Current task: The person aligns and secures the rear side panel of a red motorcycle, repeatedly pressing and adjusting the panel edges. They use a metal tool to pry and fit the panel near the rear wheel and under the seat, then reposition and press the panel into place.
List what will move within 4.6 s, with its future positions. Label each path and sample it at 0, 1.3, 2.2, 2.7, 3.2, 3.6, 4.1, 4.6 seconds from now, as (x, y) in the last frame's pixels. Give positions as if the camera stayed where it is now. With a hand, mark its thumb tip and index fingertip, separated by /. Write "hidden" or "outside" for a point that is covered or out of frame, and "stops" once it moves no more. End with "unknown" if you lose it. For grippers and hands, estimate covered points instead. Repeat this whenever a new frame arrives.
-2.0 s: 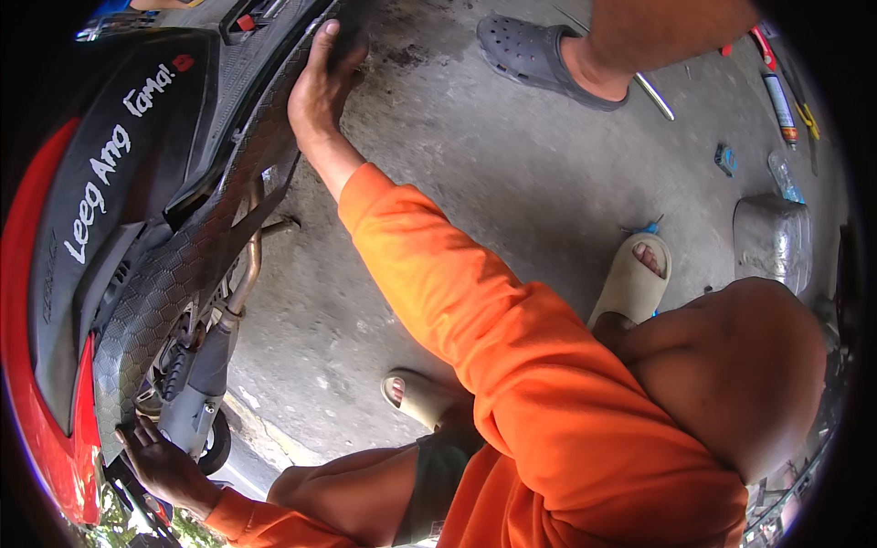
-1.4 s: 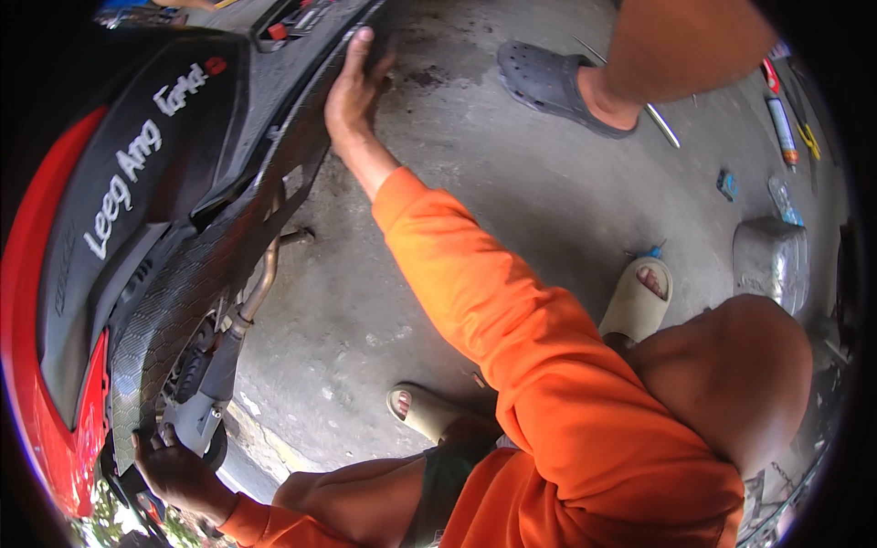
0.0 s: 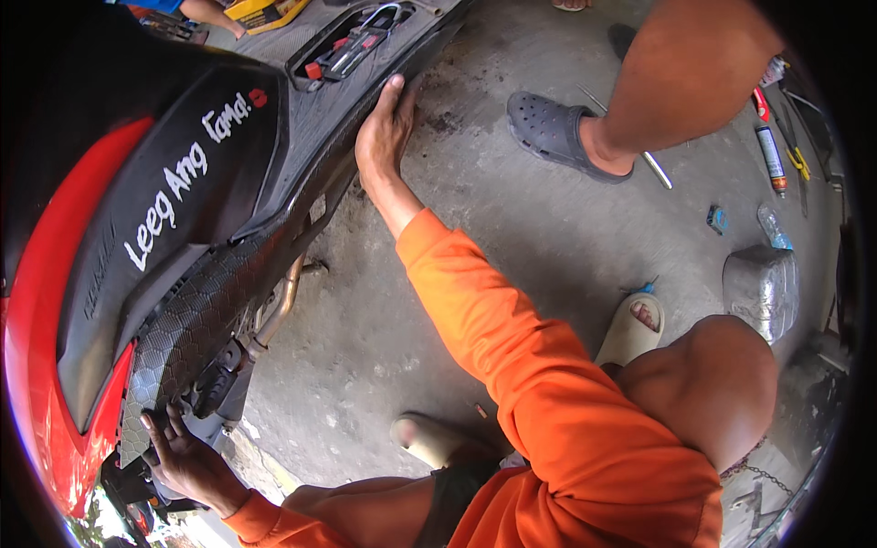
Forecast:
long black honeycomb-pattern side panel: (260, 258) (273, 242) (267, 250) (266, 248) (263, 255) (265, 262) (286, 260) (304, 258)
left hand: (157, 424)/(148, 412) (153, 408)/(134, 391) (153, 409)/(134, 398) (156, 412)/(136, 401) (154, 414)/(129, 406) (151, 421)/(125, 418) (162, 428)/(136, 410) (153, 428)/(127, 424)
right hand: (397, 79)/(424, 73) (430, 34)/(449, 54) (467, 20)/(456, 36) (467, 16)/(446, 27) (449, 26)/(443, 33) (449, 28)/(444, 36) (446, 23)/(458, 47) (443, 18)/(467, 35)

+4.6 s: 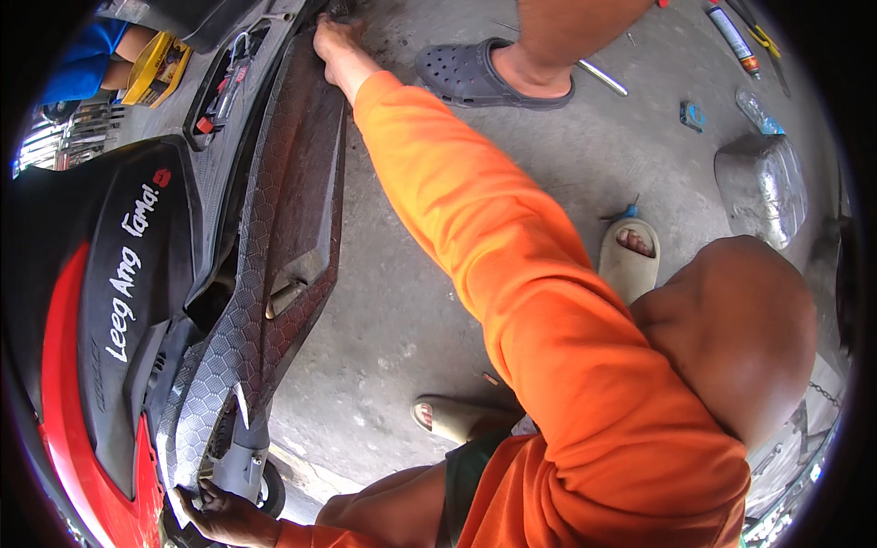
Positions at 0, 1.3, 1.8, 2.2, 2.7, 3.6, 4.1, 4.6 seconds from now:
long black honeycomb-pattern side panel: (256, 295) (238, 297) (231, 303) (229, 306) stops
left hand: (190, 477)/(169, 481) (193, 478)/(189, 465) (187, 477)/(178, 462) (189, 490)/(182, 475) (193, 499)/(183, 483) (198, 497)/(190, 479) (200, 500)/(188, 482) (195, 483)/(177, 476)
right hand: (319, 11)/(356, 14) (340, 1)/(325, 13) (341, 3)/(338, 26) (345, 5)/(336, 27) (335, 3)/(327, 20) (264, 121)/(303, 111) (256, 132)/(299, 114) (282, 106)/(312, 99)

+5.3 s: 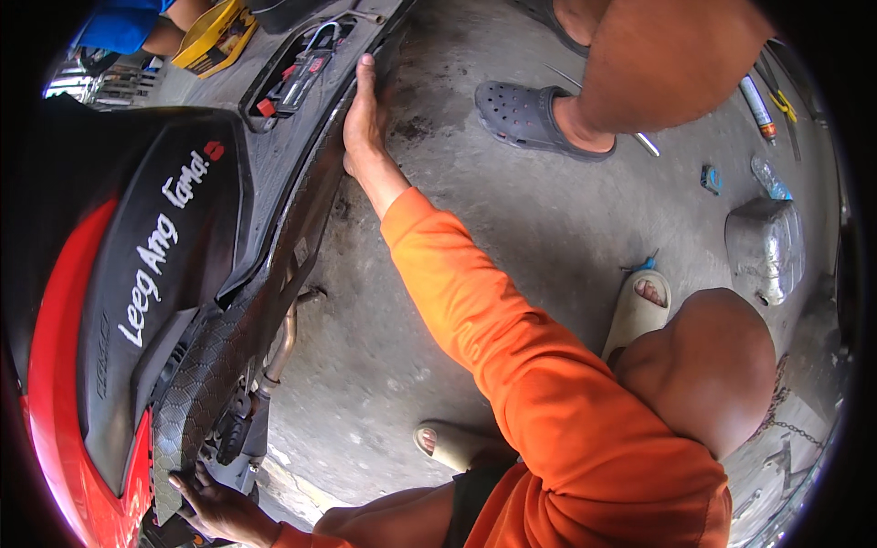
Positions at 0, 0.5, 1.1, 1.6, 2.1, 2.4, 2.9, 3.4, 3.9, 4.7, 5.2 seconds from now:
long black honeycomb-pattern side panel: (249, 304) (259, 300) (263, 295) (262, 292) (257, 299) (257, 301) (264, 303) (269, 302) (261, 321) (265, 316) (258, 319)
left hand: (191, 471)/(169, 468) (181, 469)/(159, 465) (179, 460)/(152, 463) (175, 456)/(150, 457) (175, 474)/(157, 456) (178, 461)/(156, 462) (186, 464)/(160, 468) (178, 471)/(150, 478) (195, 469)/(167, 477) (185, 498)/(176, 482) (201, 490)/(181, 479)
right hand: (368, 57)/(387, 71) (368, 58)/(383, 57) (367, 49)/(407, 51) (365, 31)/(407, 25) (398, 38)/(403, 55) (373, 64)/(394, 67) (375, 68)/(396, 70) (356, 87)/(390, 89) (358, 85)/(384, 87) (364, 94)/(381, 88) (339, 112)/(384, 108)

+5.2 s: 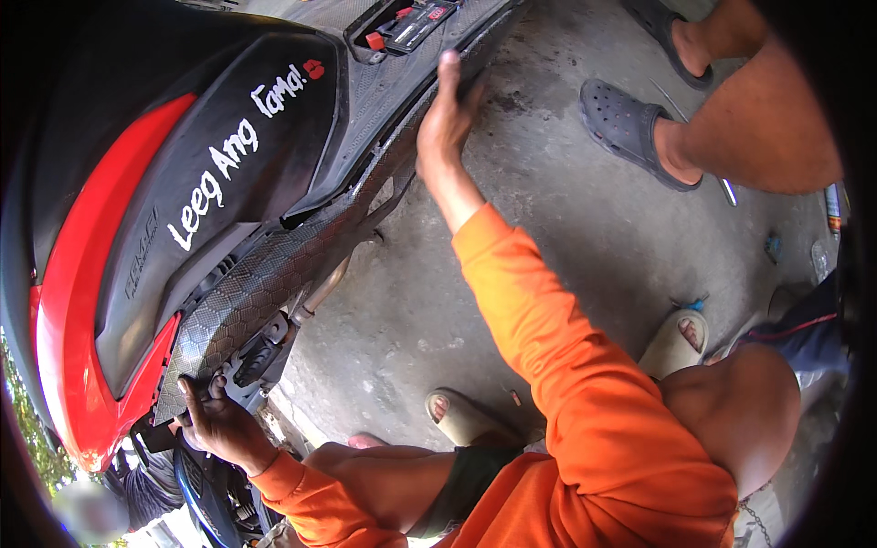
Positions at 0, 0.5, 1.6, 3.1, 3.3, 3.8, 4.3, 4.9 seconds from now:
long black honeycomb-pattern side panel: (318, 230) (314, 234) (276, 219) (276, 219) (283, 218) (277, 218) (274, 223) (268, 229)
left hand: (203, 390)/(185, 375) (205, 383)/(177, 375) (190, 324)/(174, 330) (205, 316)/(177, 327) (205, 310)/(183, 313) (184, 311)/(172, 328) (174, 313)/(164, 322) (164, 354)/(166, 343)
right hand: (450, 57)/(489, 67) (436, 65)/(481, 69) (284, 258)/(279, 198) (210, 433)/(213, 406) (256, 427)/(252, 402) (297, 420)/(292, 402) (254, 415)/(253, 394) (286, 502)/(284, 482)

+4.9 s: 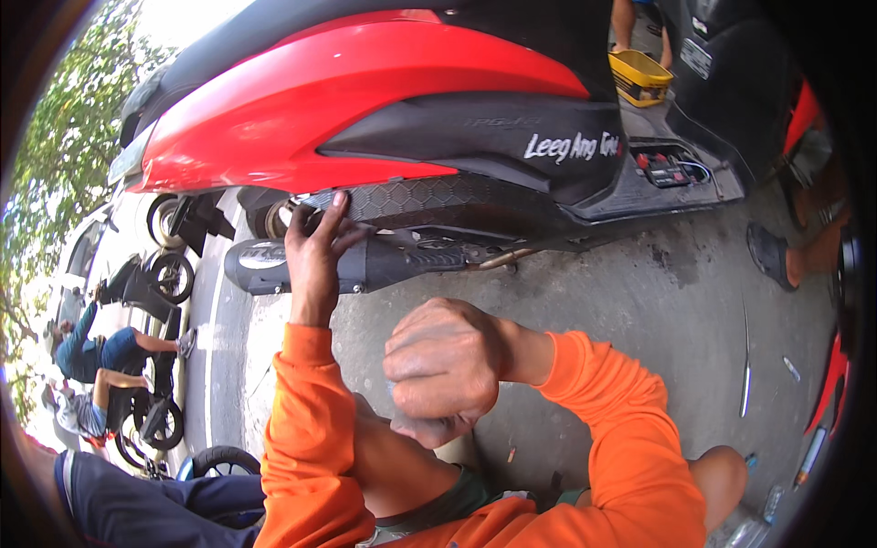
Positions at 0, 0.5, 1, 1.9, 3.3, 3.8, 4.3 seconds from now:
left hand: (345, 194)/(334, 189) (369, 201)/(358, 192) (373, 202)/(362, 192) (330, 195)/(352, 196) (340, 193)/(337, 184) (332, 193)/(344, 187) (344, 199)/(358, 196)
right hand: (398, 409)/(426, 390) (417, 234)/(412, 183) (432, 242)/(424, 206) (413, 238)/(399, 202) (391, 238)/(373, 202) (380, 220)/(357, 205) (372, 332)/(379, 319)

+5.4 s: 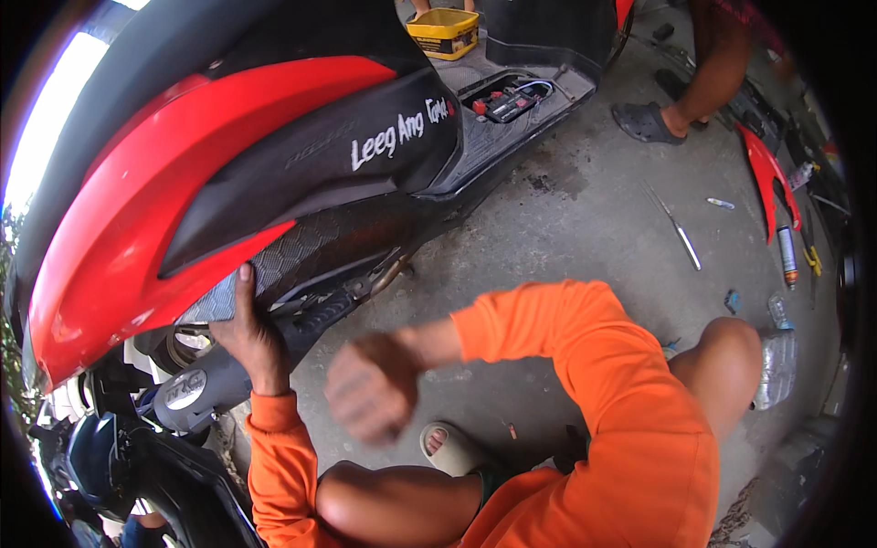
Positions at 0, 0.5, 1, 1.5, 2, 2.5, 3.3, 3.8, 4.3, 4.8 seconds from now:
long black honeycomb-pattern side panel: (397, 223) (388, 232) (402, 221) (401, 219) (402, 224) (411, 223) (408, 225) (439, 200) (456, 187) (476, 186)
left hand: (243, 268)/(231, 258) (226, 306)/(209, 285) (280, 318)/(241, 333) (374, 246)/(348, 132) (355, 250)/(356, 132) (381, 244)/(351, 142) (389, 244)/(363, 136) (505, 163)/(480, 120) (491, 164)/(468, 119) (489, 164)/(473, 116)
right hand: (366, 440)/(379, 411) (388, 375)/(397, 350) (382, 322)/(401, 296) (411, 182)/(431, 180) (426, 299)/(447, 282) (413, 55)/(436, 87) (563, 118)/(557, 125) (560, 121)/(549, 128) (551, 125)/(527, 128) (559, 98)/(540, 97)

